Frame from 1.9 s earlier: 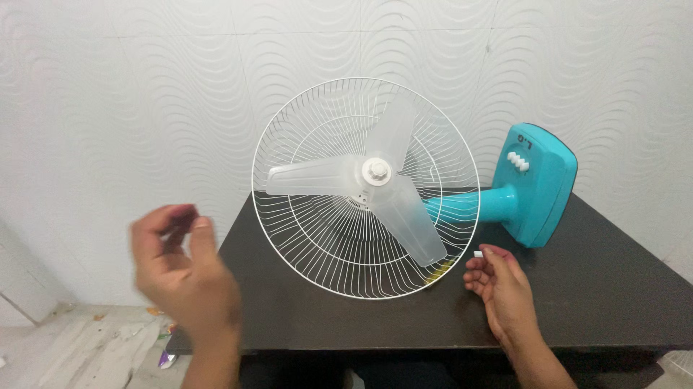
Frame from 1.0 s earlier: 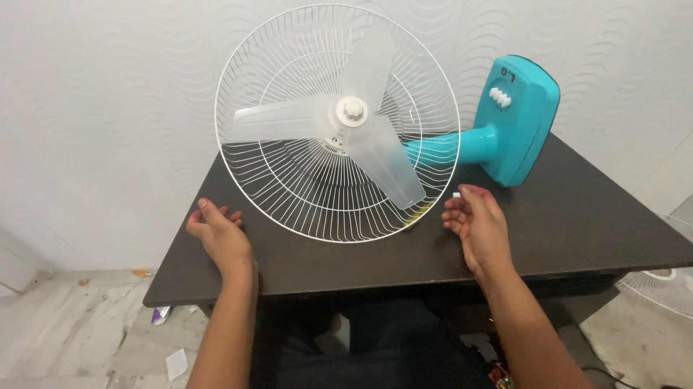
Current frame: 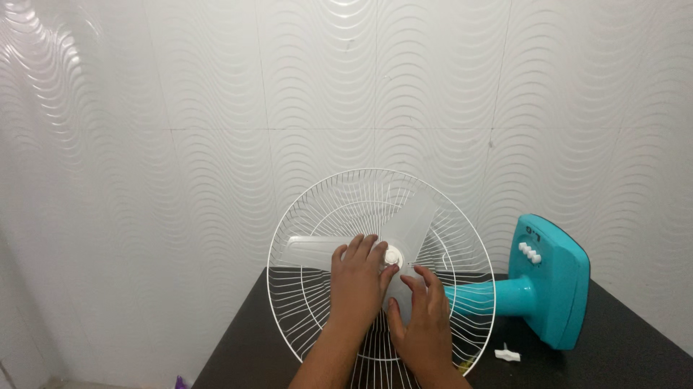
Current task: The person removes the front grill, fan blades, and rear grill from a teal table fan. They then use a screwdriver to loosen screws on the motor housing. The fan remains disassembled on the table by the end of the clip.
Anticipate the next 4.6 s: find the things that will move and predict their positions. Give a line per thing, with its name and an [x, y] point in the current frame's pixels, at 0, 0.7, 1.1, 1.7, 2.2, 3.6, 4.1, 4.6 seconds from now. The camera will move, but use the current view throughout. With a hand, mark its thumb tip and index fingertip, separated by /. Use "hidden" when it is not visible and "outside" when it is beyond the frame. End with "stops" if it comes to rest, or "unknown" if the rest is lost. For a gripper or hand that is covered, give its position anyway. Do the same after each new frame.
teal table fan with rear wire grill: [439, 295] [439, 295] [439, 295] [439, 295] [439, 295] [439, 295] [439, 295] [423, 291]
translucent three-blade fan propeller: [392, 260] [378, 266] [380, 265] [378, 269] [392, 268] [363, 260] stops
round white blade lock nut: [392, 256] [376, 262] [378, 262] [376, 264] [392, 263] [366, 256] stops
left hand: [396, 268]/[383, 244] [378, 274]/[376, 252] [384, 272]/[376, 251] [390, 266]/[371, 253] [392, 283]/[387, 255] outside/[456, 385] [240, 344]/[199, 346] [285, 346]/[274, 334]
right hand: [393, 304]/[409, 278] [386, 320]/[404, 283] [387, 315]/[406, 285] [385, 314]/[404, 282] [425, 325]/[441, 296] outside outside unknown

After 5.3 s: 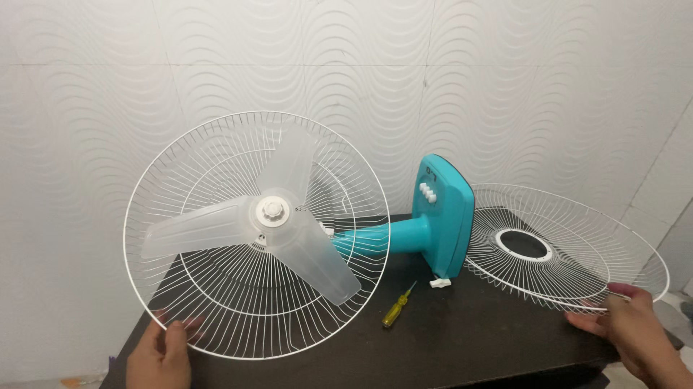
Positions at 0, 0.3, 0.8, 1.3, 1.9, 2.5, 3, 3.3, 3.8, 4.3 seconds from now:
white wire front grill: [547, 245] [526, 247] [504, 235] stops
translucent three-blade fan propeller: [272, 215] [272, 215] [272, 215] [263, 214] [262, 216] [275, 214] [278, 207] stops
left hand: [175, 320]/[163, 309] [181, 317]/[168, 309] [223, 237]/[187, 225] [251, 245]/[261, 264] [252, 235]/[268, 232] [273, 226]/[258, 220] [290, 208]/[268, 197] [291, 209]/[273, 199] [288, 214]/[277, 198] [289, 212]/[269, 197]
right hand: [613, 301]/[623, 294] [572, 283]/[586, 280] [305, 229]/[311, 219] [249, 209]/[276, 202] [249, 212]/[271, 207] [268, 275]/[318, 215] [269, 274]/[315, 217] [269, 279]/[317, 219] [289, 282]/[319, 218] [295, 279]/[318, 213]

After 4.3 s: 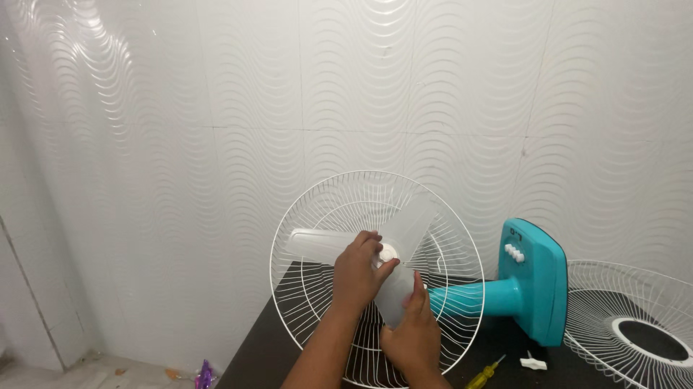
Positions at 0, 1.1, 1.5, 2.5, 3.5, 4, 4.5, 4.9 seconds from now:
left hand: [396, 265]/[381, 248] [381, 263]/[380, 244] [376, 259]/[376, 246] [373, 261]/[374, 242] [397, 269]/[371, 240] [389, 266]/[373, 247] [383, 264]/[373, 241] [388, 266]/[371, 242]

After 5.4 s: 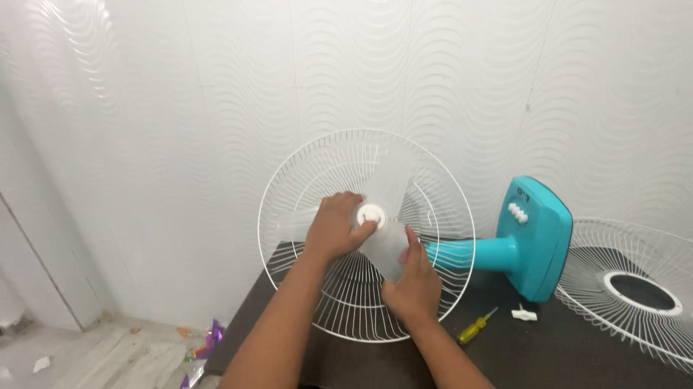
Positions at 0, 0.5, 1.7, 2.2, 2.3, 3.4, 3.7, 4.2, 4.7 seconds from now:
left hand: [372, 224]/[362, 201] [376, 221]/[359, 203] [383, 221]/[363, 206] [373, 224]/[361, 203] [370, 222]/[361, 202] [367, 217]/[362, 203] [380, 212]/[363, 207] [366, 218]/[362, 204] [380, 215]/[361, 209]

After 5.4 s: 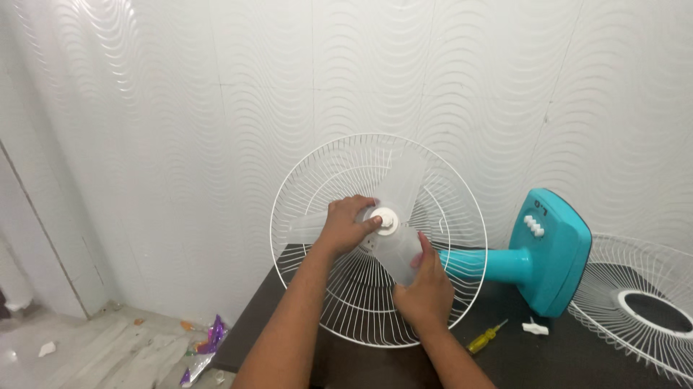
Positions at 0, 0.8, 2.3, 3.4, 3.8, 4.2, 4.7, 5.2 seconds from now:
translucent three-blade fan propeller: [383, 225] [383, 223] [393, 222] stops
round white blade lock nut: [384, 220] [383, 217] [397, 217] [413, 253] [404, 262] [420, 264] [656, 278] [636, 334]
left hand: [380, 223]/[374, 204] [392, 211]/[373, 208] [391, 219]/[390, 199] [405, 260]/[407, 239] [405, 264]/[391, 246] [409, 271]/[396, 256] [269, 218]/[269, 224] [275, 230]/[281, 226]
right hand: [403, 286]/[424, 235] [403, 286]/[425, 234] [404, 286]/[433, 235] [394, 274]/[439, 239] [404, 274]/[409, 259] [416, 276]/[423, 265] [648, 296]/[665, 294] [632, 306]/[655, 307]

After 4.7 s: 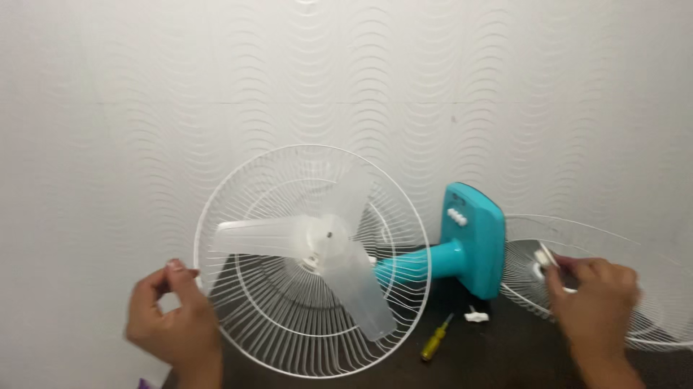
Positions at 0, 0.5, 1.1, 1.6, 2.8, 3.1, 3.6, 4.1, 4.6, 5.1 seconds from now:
translucent three-blade fan propeller: [327, 237] [327, 237] [327, 242] [326, 247] [324, 246] [322, 246] [326, 245] [354, 234] [358, 241] [670, 207]
round white blade lock nut: [547, 258] [542, 310] [542, 310] [542, 310] [542, 310] [542, 310] [542, 310] [542, 310] [542, 310] hidden
left hand: [178, 270]/[180, 276] [191, 279]/[200, 272] [216, 290]/[221, 282] [208, 293]/[183, 275] [206, 301]/[195, 273] [204, 302]/[193, 273] [205, 298]/[195, 273] [203, 302]/[193, 278] [206, 299]/[194, 276] [199, 292]/[187, 269]
right hand: [545, 273]/[556, 268] [537, 282]/[553, 279] [370, 290]/[374, 286] [359, 324]/[357, 298] [340, 329]/[345, 317] [344, 334]/[343, 333] [355, 323]/[350, 300] [367, 305]/[365, 293] [369, 301]/[362, 293] [533, 286]/[524, 279]

